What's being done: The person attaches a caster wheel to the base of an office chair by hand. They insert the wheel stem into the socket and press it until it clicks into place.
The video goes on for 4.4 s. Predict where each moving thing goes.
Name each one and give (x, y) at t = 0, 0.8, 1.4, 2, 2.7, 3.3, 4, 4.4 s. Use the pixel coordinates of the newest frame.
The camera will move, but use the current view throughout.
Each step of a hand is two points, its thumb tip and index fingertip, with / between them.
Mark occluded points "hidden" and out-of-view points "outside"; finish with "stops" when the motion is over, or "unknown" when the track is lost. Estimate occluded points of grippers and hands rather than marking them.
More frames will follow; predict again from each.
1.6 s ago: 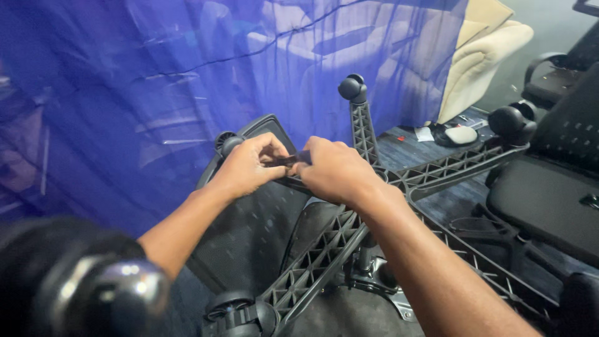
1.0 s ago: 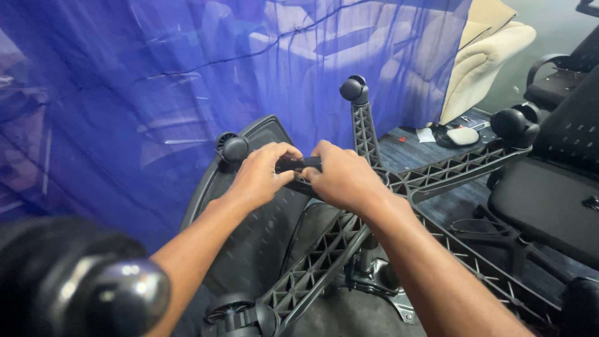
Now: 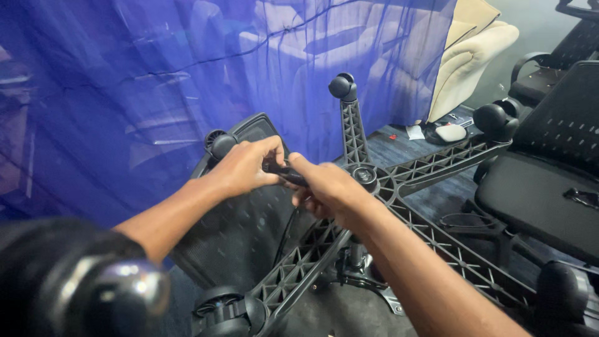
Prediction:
black-handled screwdriver: (288, 173) (293, 161) (291, 164) (282, 169) (292, 177) (287, 181) (281, 173) (279, 172)
left hand: (280, 179)/(276, 159) (284, 170)/(284, 156) (280, 176)/(281, 161) (278, 180)/(281, 165) (281, 182)/(285, 166) (278, 185)/(283, 171) (272, 178)/(278, 164) (275, 183)/(278, 163)
right hand: (293, 156)/(290, 190) (292, 169)/(309, 154) (296, 172)/(317, 169) (295, 174)/(318, 193) (300, 163)/(296, 187) (295, 176)/(295, 199) (280, 162)/(292, 194) (285, 170)/(304, 194)

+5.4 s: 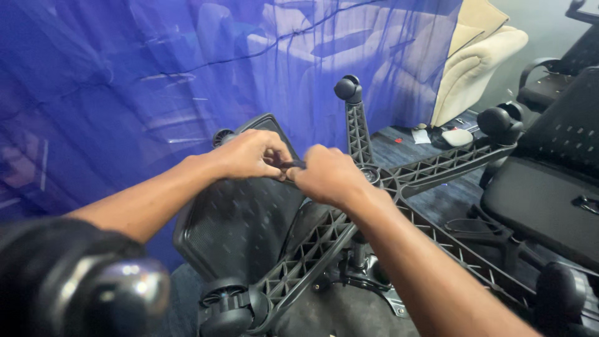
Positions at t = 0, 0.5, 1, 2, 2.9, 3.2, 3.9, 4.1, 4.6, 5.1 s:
right hand: (289, 172)/(313, 171) (291, 170)/(313, 175) (296, 164)/(303, 193) (283, 175)/(308, 158) (293, 150)/(293, 187) (292, 179)/(318, 187) (288, 161)/(288, 187) (284, 173)/(305, 171) (290, 167)/(308, 162) (292, 177)/(308, 161)

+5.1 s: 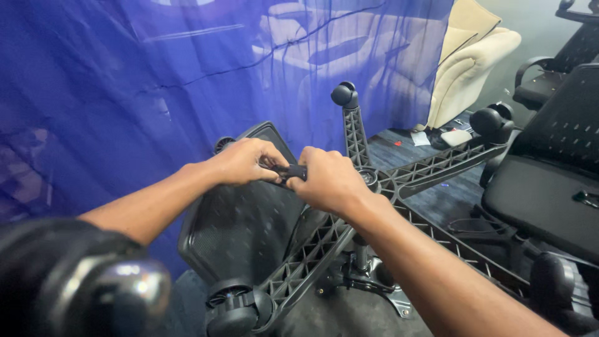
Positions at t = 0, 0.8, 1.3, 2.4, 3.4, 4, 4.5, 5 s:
black-handled screwdriver: (293, 172) (301, 179) (298, 184) (290, 178) (297, 168) (293, 173) (296, 179) (294, 161)
left hand: (276, 179)/(283, 165) (285, 183)/(291, 167) (285, 188)/(291, 172) (283, 185)/(289, 170) (283, 176)/(285, 163) (279, 182)/(288, 168) (283, 184)/(290, 170) (283, 174)/(285, 159)
right hand: (291, 182)/(306, 166) (309, 163)/(300, 192) (300, 174)/(299, 201) (296, 175)/(296, 194) (293, 177)/(306, 180) (293, 183)/(309, 167) (294, 191)/(309, 179) (301, 170)/(304, 157)

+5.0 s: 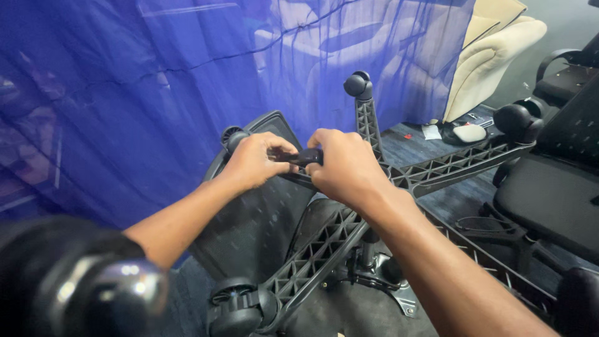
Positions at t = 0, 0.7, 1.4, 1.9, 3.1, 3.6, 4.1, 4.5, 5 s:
black-handled screwdriver: (305, 157) (305, 170) (298, 171) (302, 170) (303, 170) (300, 173) (297, 175) (304, 176) (285, 157)
left hand: (293, 170)/(295, 154) (295, 179)/(299, 165) (293, 184)/(296, 164) (293, 183)/(297, 165) (294, 178)/(299, 162) (287, 178)/(297, 164) (287, 183)/(294, 169) (286, 180)/(297, 165) (287, 168)/(293, 157)
right hand: (313, 167)/(316, 153) (307, 180)/(324, 171) (306, 171)/(314, 190) (305, 182)/(322, 175) (306, 181)/(317, 165) (295, 192)/(312, 170) (295, 191)/(313, 177) (298, 161)/(293, 183) (282, 147)/(312, 163)

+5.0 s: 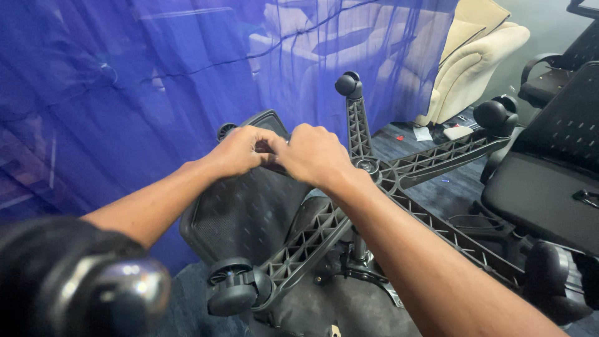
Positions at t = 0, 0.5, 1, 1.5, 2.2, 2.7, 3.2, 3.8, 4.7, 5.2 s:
black-handled screwdriver: (275, 150) (267, 140) (268, 128) (272, 122) (263, 117) (262, 115) (280, 97) (358, 94) (358, 110) (363, 111)
left hand: (277, 161)/(282, 151) (271, 155)/(278, 146) (271, 149)/(278, 141) (266, 146)/(274, 133) (260, 143)/(268, 134) (263, 139)/(256, 116) (281, 118)/(282, 100) (359, 73)/(354, 67) (355, 102)/(368, 87) (360, 102)/(374, 83)
right hand: (271, 139)/(301, 154) (272, 144)/(287, 139) (267, 133)/(277, 124) (265, 135)/(280, 121) (265, 123)/(265, 113) (237, 112)/(276, 119) (281, 134)/(297, 111) (347, 123)/(362, 127) (360, 136)/(366, 135) (355, 139)/(357, 131)

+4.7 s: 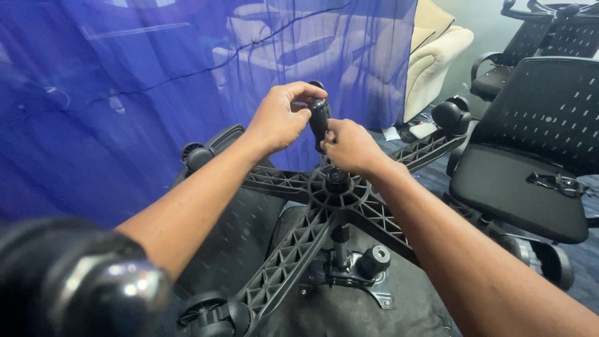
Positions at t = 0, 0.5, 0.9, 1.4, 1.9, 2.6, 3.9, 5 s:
left hand: (314, 111)/(325, 96) (320, 110)/(331, 91) (324, 107)/(315, 103) (318, 112)/(322, 100) (321, 109)/(325, 92) (317, 116)/(316, 101) (315, 116)/(306, 104) (323, 114)/(325, 103)
right hand: (325, 144)/(332, 142) (320, 147)/(322, 138) (323, 149)/(326, 142) (316, 151)/(326, 137) (314, 149)/(324, 140) (317, 151)/(324, 142) (310, 149)/(317, 130) (313, 149)/(312, 137)

